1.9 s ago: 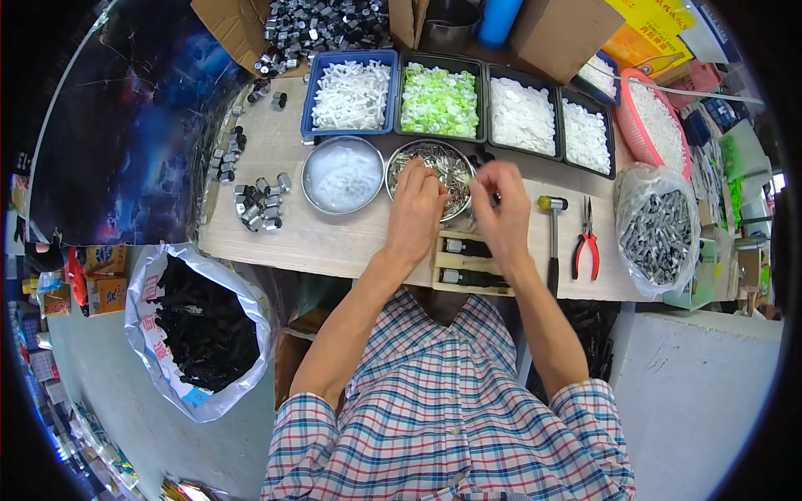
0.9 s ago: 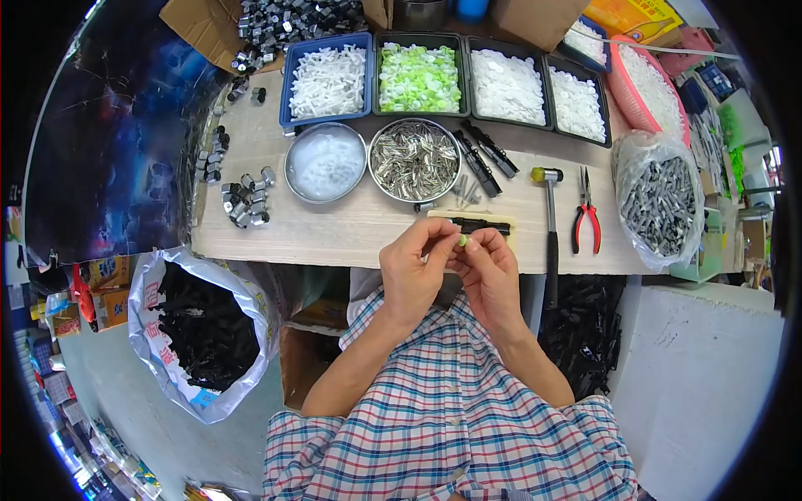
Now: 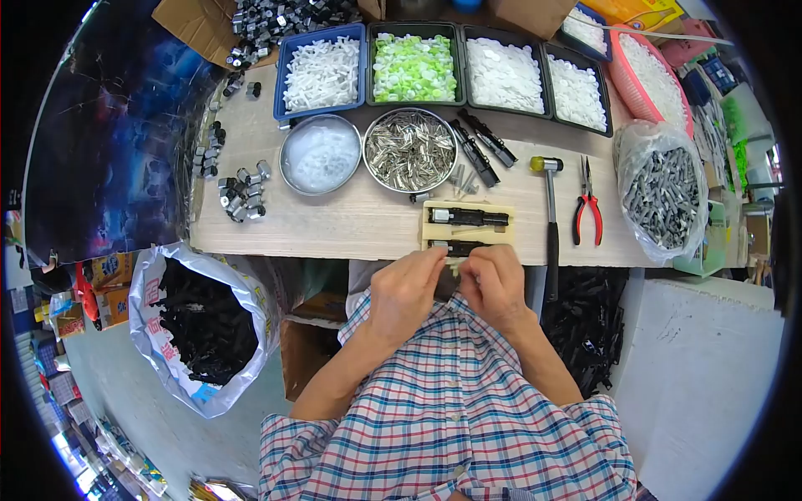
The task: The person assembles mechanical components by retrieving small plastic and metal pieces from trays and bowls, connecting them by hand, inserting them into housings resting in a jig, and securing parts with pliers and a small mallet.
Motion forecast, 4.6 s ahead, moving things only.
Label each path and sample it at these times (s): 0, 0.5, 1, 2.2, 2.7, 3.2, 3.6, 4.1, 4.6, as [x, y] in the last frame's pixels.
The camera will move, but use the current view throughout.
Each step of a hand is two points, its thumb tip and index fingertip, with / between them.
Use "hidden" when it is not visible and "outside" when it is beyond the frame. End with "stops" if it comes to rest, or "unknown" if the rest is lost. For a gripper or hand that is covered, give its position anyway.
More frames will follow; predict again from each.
small green plastic piece: [456, 266] [456, 249] hidden hidden hidden hidden hidden hidden hidden
small green plastic piece: hidden hidden hidden [435, 235] [444, 247] [453, 257] [456, 218] hidden hidden
left hand: [440, 263]/[439, 249] [428, 282]/[448, 248] [443, 258]/[445, 244] [422, 228]/[420, 228] [446, 238]/[444, 236] [451, 239]/[445, 236] [449, 233]/[445, 222] [462, 257]/[455, 235] [461, 259]/[455, 236]
right hand: [465, 273]/[466, 264] [466, 255]/[464, 244] [478, 124]/[479, 116] [437, 243]/[442, 227] [452, 261]/[458, 256] [458, 264]/[460, 253] [473, 223]/[472, 217] [468, 219]/[467, 213] [468, 221]/[467, 212]

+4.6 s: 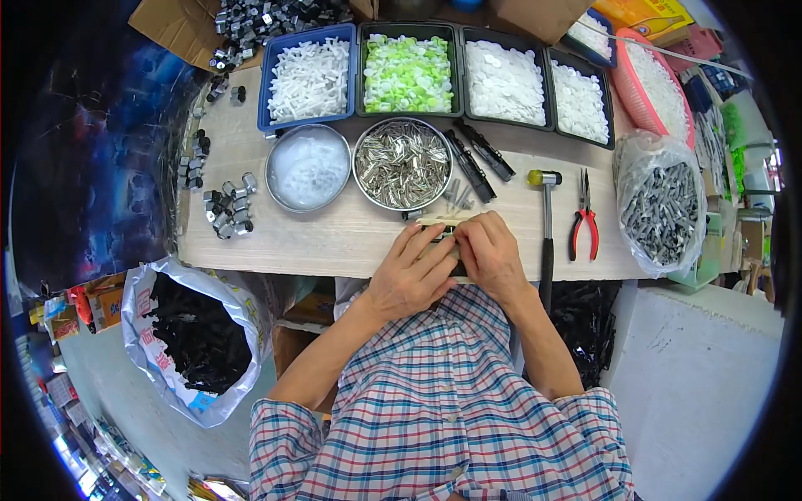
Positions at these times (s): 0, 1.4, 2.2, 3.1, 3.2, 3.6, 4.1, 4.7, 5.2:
small white plastic piece: hidden hidden [462, 190] [448, 259] [446, 274] [452, 285] [455, 264] [457, 241] [460, 240]
left hand: [453, 280]/[448, 257] [421, 164]/[417, 160] [432, 216]/[429, 203] [437, 264]/[431, 237] [441, 280]/[439, 249] [447, 287]/[453, 265] [456, 286]/[457, 270] [456, 287]/[464, 261] [420, 178]/[417, 171]
right hand: [462, 240]/[461, 233] [496, 83]/[494, 74] [464, 197]/[463, 192] [459, 268]/[458, 259] [458, 279]/[457, 272] [457, 305]/[460, 299] [465, 250]/[470, 240] [473, 248]/[474, 238] [476, 242]/[481, 237]

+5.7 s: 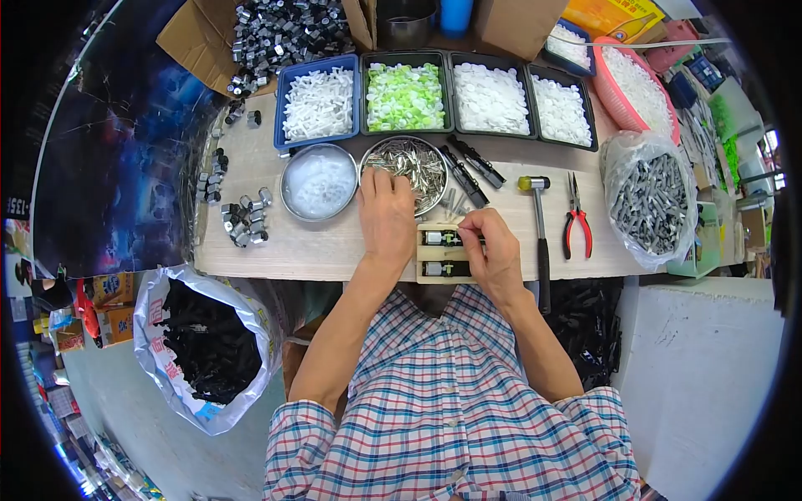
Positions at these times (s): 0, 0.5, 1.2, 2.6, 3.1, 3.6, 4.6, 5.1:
small white plastic piece: hidden [456, 223] [454, 259] [456, 271] [456, 270] [456, 269] hidden hidden
small white plastic cap: hidden hidden hidden hidden hidden hidden [450, 213] [451, 243]
left hand: [411, 196]/[406, 188] [442, 234]/[440, 232] [448, 267]/[448, 265] [447, 318]/[457, 293] [450, 309]/[465, 288] [407, 187]/[404, 176] [441, 230]/[439, 232] [438, 254]/[435, 248]
right hand: [463, 231]/[466, 226] [465, 224]/[465, 222] [455, 265]/[459, 257] [465, 281]/[465, 272] [504, 231]/[502, 221] [570, 123]/[573, 124] [456, 214]/[456, 214] [462, 245]/[461, 245]

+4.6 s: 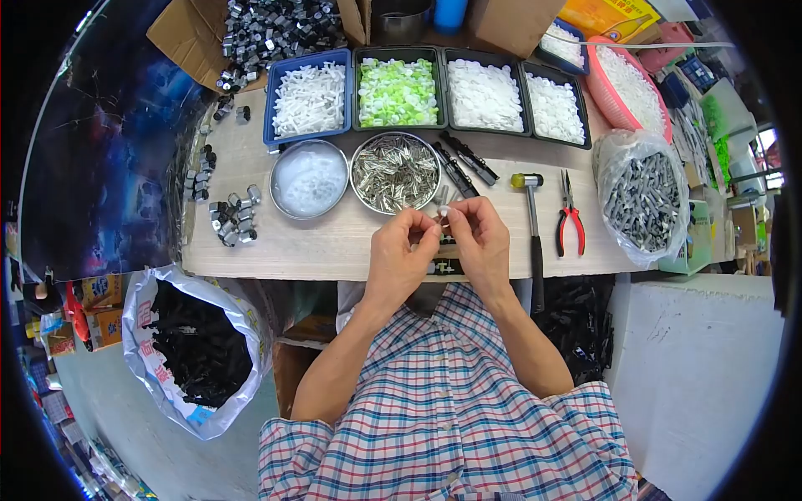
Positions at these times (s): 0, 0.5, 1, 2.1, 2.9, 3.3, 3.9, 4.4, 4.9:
small white plastic cap: [444, 210] [446, 240] [451, 266] hidden hidden hidden hidden hidden hidden
small white plastic cap: hidden hidden hidden hidden hidden hidden [514, 189] [456, 243] [454, 252]
left hand: [435, 227]/[433, 230] [433, 252]/[429, 246] [436, 274]/[441, 266] [454, 268]/[455, 258] [464, 278]/[463, 272] [462, 275]/[463, 272] [441, 233]/[445, 227] [446, 245]/[440, 228] [448, 256]/[449, 243]
right hand: [451, 211]/[450, 211] [457, 243]/[456, 243] [452, 275]/[457, 277] [465, 241]/[468, 234] [550, 125]/[557, 127] [554, 129]/[558, 132] [520, 176]/[515, 180] [466, 237]/[461, 238] [463, 246]/[463, 245]

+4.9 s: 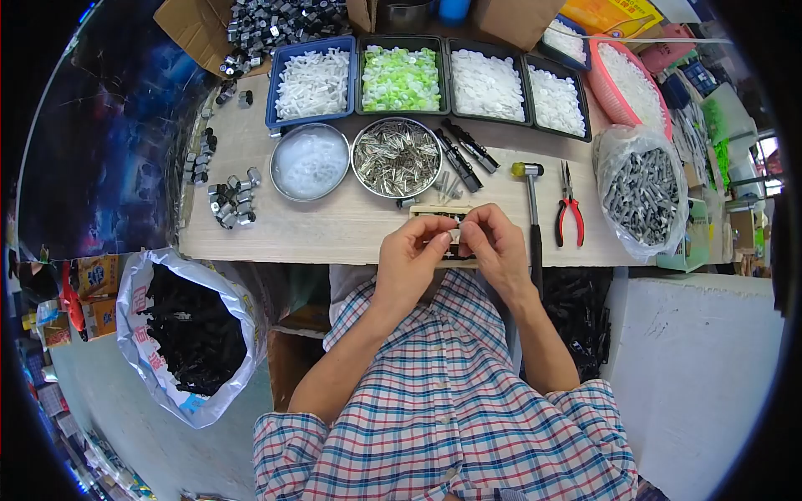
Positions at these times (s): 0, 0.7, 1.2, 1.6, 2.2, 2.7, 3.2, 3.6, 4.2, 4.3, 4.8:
small white plastic cap: [455, 235] [464, 247] [461, 249] [458, 251] [454, 253] [454, 253] [454, 253] hidden hidden hidden hidden
white plastic stem: hidden hidden hidden hidden hidden hidden [285, 146] [319, 165] [389, 204] [395, 207] [433, 237]
grey sleeve piece: hidden hidden hidden hidden hidden hidden hidden hidden [423, 217] [428, 220] [454, 235]
left hand: [448, 239]/[450, 226] [440, 277]/[442, 258] [442, 281]/[454, 261] [439, 279]/[453, 261] [319, 97]/[316, 79] [320, 84]/[315, 80] [301, 129]/[298, 127] [317, 177]/[314, 173] [374, 206]/[377, 202] [383, 209]/[385, 206] [420, 235]/[421, 222]
right hand: [464, 230]/[464, 228] [474, 253]/[477, 248] [462, 257]/[465, 251] [610, 199]/[611, 191] [468, 193]/[466, 189] [461, 188]/[461, 181] [459, 186]/[459, 176] [467, 183]/[461, 172] [437, 226]/[439, 217] [442, 230]/[444, 222] [470, 236]/[470, 233]

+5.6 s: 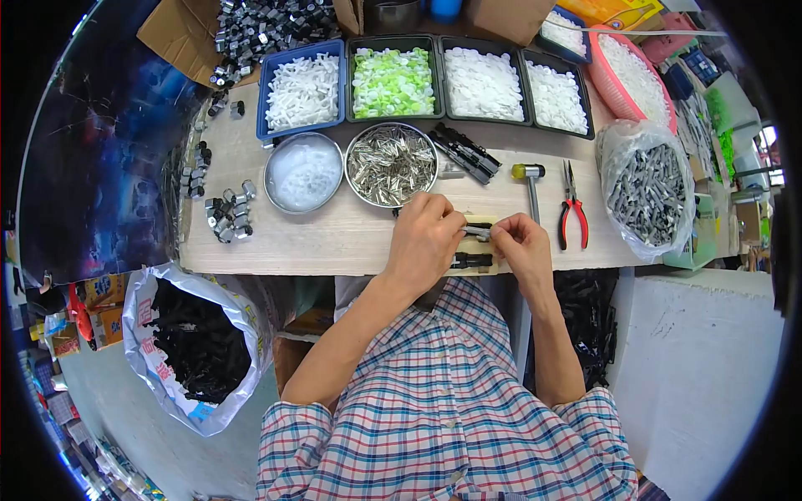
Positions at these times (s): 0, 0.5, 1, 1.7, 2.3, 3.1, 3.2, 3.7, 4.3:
white plastic stem: hidden hidden hidden hidden hidden [304, 178] [306, 178] [296, 190] [425, 248]
grey sleeve piece: [452, 174] [452, 174] [452, 174] [471, 186] [487, 197] [436, 248] [434, 251] [437, 246] [448, 249]
left hand: [457, 231]/[459, 223] [463, 234]/[463, 230] [461, 226]/[458, 223] [297, 100]/[292, 96] [275, 83]/[274, 87] [297, 182]/[298, 173] [298, 186]/[301, 173] [296, 198]/[290, 177] [412, 245]/[396, 213]
right hand: [494, 228]/[495, 232] [480, 233]/[488, 226] [489, 224]/[493, 214] [467, 185]/[460, 173] [485, 197]/[499, 197] [453, 251]/[451, 243] [451, 254]/[449, 246] [451, 255]/[454, 248] [463, 248]/[459, 246]

